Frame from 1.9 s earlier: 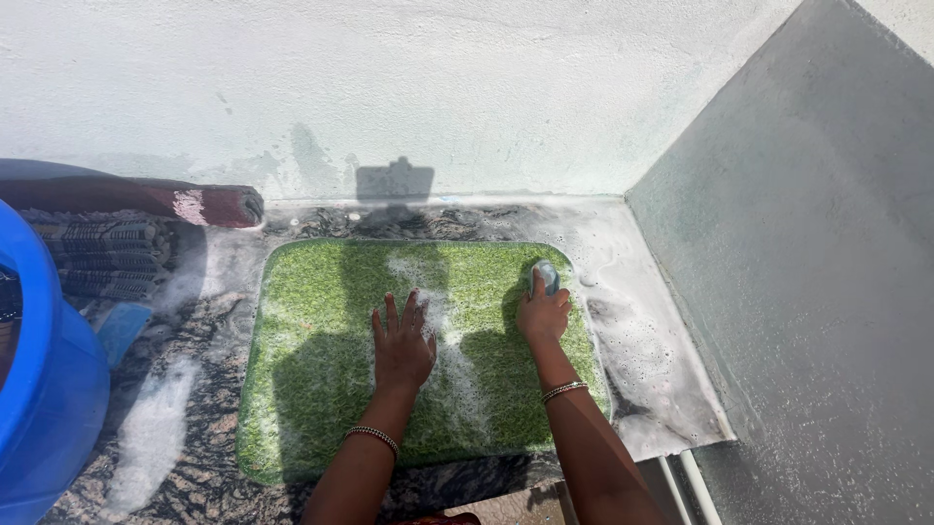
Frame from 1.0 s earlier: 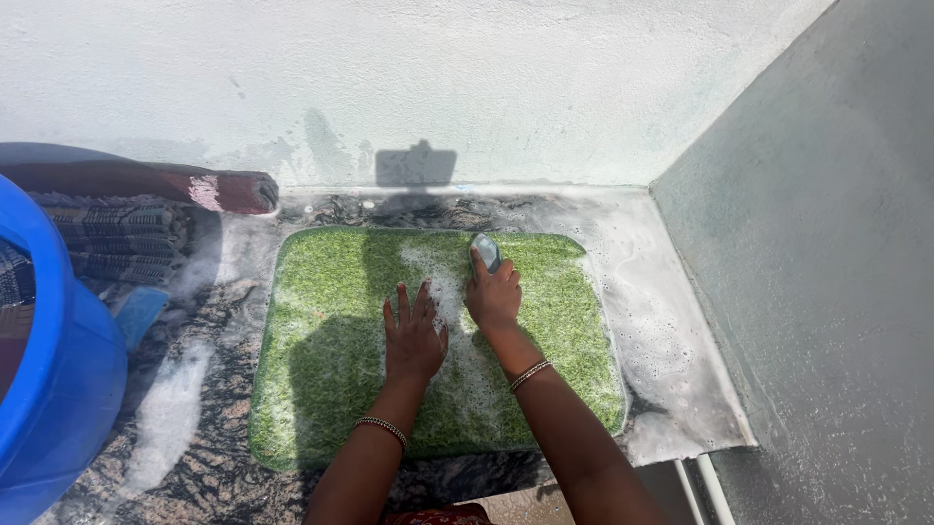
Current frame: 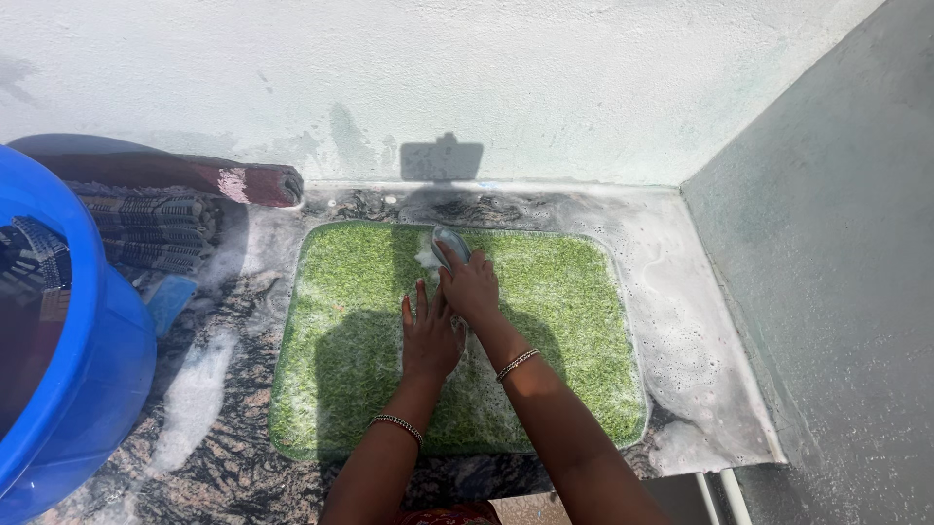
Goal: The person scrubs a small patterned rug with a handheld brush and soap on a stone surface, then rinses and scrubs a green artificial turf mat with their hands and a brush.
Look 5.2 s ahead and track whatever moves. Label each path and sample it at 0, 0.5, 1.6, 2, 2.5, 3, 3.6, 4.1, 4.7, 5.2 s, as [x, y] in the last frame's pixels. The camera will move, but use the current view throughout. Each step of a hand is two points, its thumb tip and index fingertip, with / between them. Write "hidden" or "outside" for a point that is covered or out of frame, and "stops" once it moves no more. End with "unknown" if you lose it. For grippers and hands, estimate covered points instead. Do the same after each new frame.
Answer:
light blue scrub brush: [450, 248] [551, 296] [595, 285] [401, 358] [600, 323] [537, 375] [404, 380] [586, 327] [477, 346] [379, 345]
green artificial turf mat: [458, 335] [467, 335] [497, 307] [500, 307] [505, 303] [504, 306] [502, 294] [505, 301] [505, 298] [504, 290]
left hand: [462, 325]/[449, 285] [449, 332]/[439, 306] [381, 353]/[367, 366] [379, 343]/[364, 355] [408, 358]/[386, 362] [403, 353]/[384, 366] [374, 347]/[368, 358] [364, 361]/[349, 384] [354, 362]/[338, 383] [354, 359]/[343, 361]
right hand: [442, 269]/[440, 239] [541, 311]/[549, 284] [571, 295]/[588, 269] [401, 389]/[394, 351] [575, 343]/[592, 313] [528, 403]/[528, 369] [398, 419]/[390, 380] [568, 342]/[585, 314] [468, 373]/[471, 338] [374, 384]/[365, 346]

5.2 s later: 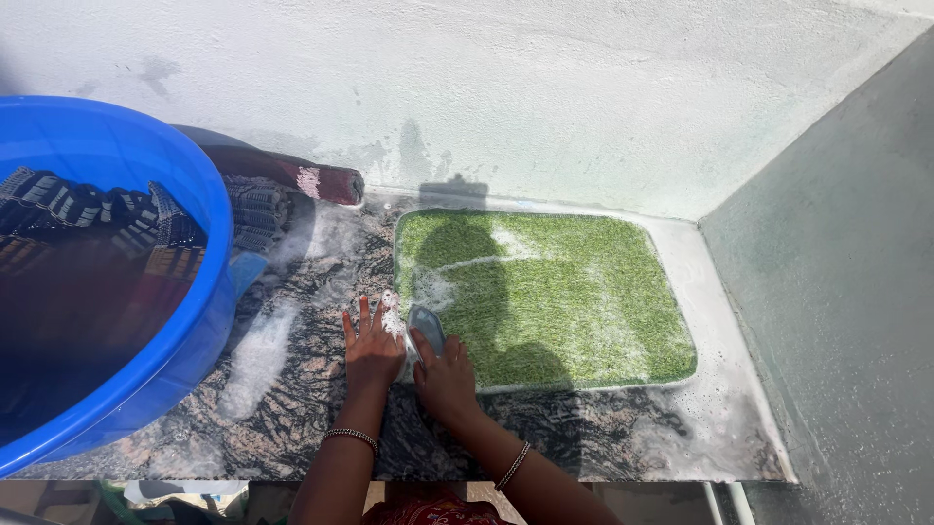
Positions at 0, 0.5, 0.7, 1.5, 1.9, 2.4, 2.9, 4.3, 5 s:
light blue scrub brush: [425, 330] [455, 298] [453, 317] [525, 283] [397, 292] [504, 247] [498, 241] [433, 308] [393, 294]
green artificial turf mat: [536, 296] [534, 301] [532, 318] [537, 332] [537, 332] [541, 327] [536, 326] [548, 334] [544, 313]
left hand: [398, 343]/[386, 347] [398, 327]/[379, 345] [397, 328]/[381, 342] [401, 321]/[382, 340] [397, 311]/[380, 317] [395, 310]/[375, 324] [394, 309]/[373, 335] [399, 326]/[383, 334] [385, 337]/[375, 338]
right hand: [417, 364]/[414, 328] [449, 320]/[446, 290] [445, 340]/[443, 309] [515, 300]/[520, 274] [399, 320]/[397, 289] [487, 261]/[499, 237] [487, 247]/[495, 228] [430, 336]/[425, 305] [399, 326]/[385, 297]

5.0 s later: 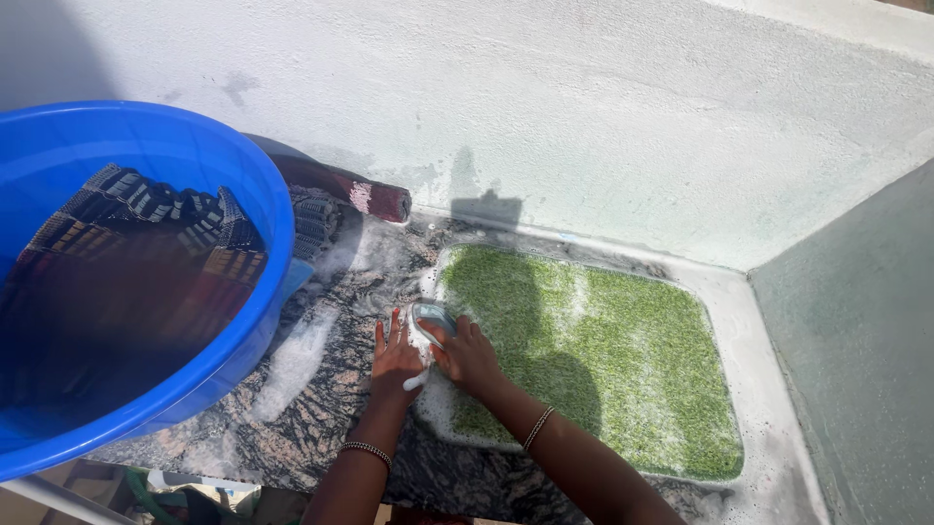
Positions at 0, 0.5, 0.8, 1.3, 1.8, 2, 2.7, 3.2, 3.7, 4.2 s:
light blue scrub brush: [432, 322] [438, 286] [463, 267] [441, 330] [442, 363] [421, 415] [436, 394] [550, 405] [528, 392] [606, 388]
left hand: [418, 364]/[408, 363] [412, 361]/[404, 369] [418, 352]/[411, 368] [419, 350]/[410, 358] [412, 342]/[440, 317] [407, 344]/[441, 314] [439, 343]/[438, 320] [439, 351]/[438, 333] [430, 361]/[425, 368] [477, 386]/[462, 386]
right hand: [434, 355]/[424, 325] [438, 316]/[428, 289] [457, 282]/[453, 261] [435, 359]/[430, 326] [449, 397]/[429, 369] [431, 435]/[407, 414] [435, 422]/[415, 393] [540, 432]/[541, 398] [518, 419]/[517, 383] [587, 407]/[601, 377]

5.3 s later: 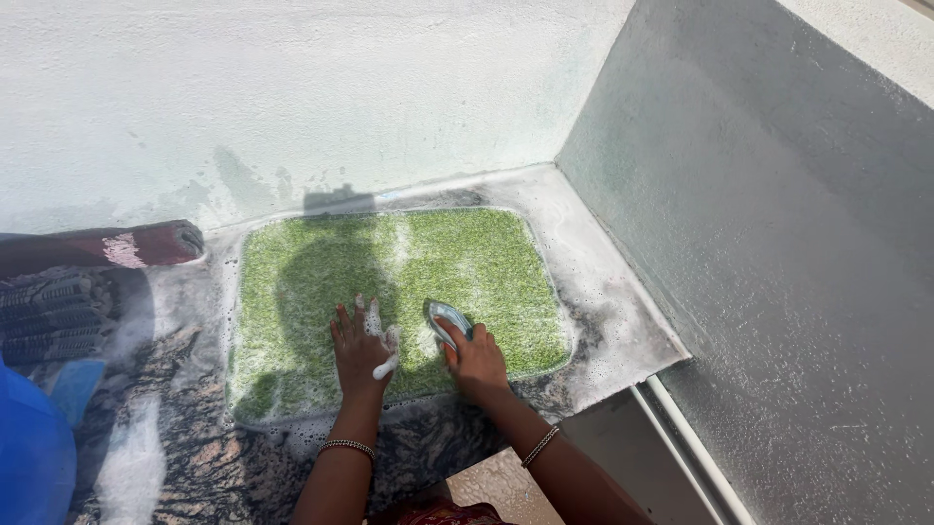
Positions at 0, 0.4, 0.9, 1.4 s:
light blue scrub brush: [448, 322] [490, 321] [438, 308] [447, 293]
green artificial turf mat: [395, 312] [395, 336] stops
left hand: [389, 334]/[371, 350] [388, 364]/[364, 361] [335, 346]/[325, 344] [342, 347]/[336, 359]
right hand: [446, 346]/[441, 317] [487, 335]/[487, 310] [435, 334]/[433, 305] [435, 321]/[438, 287]

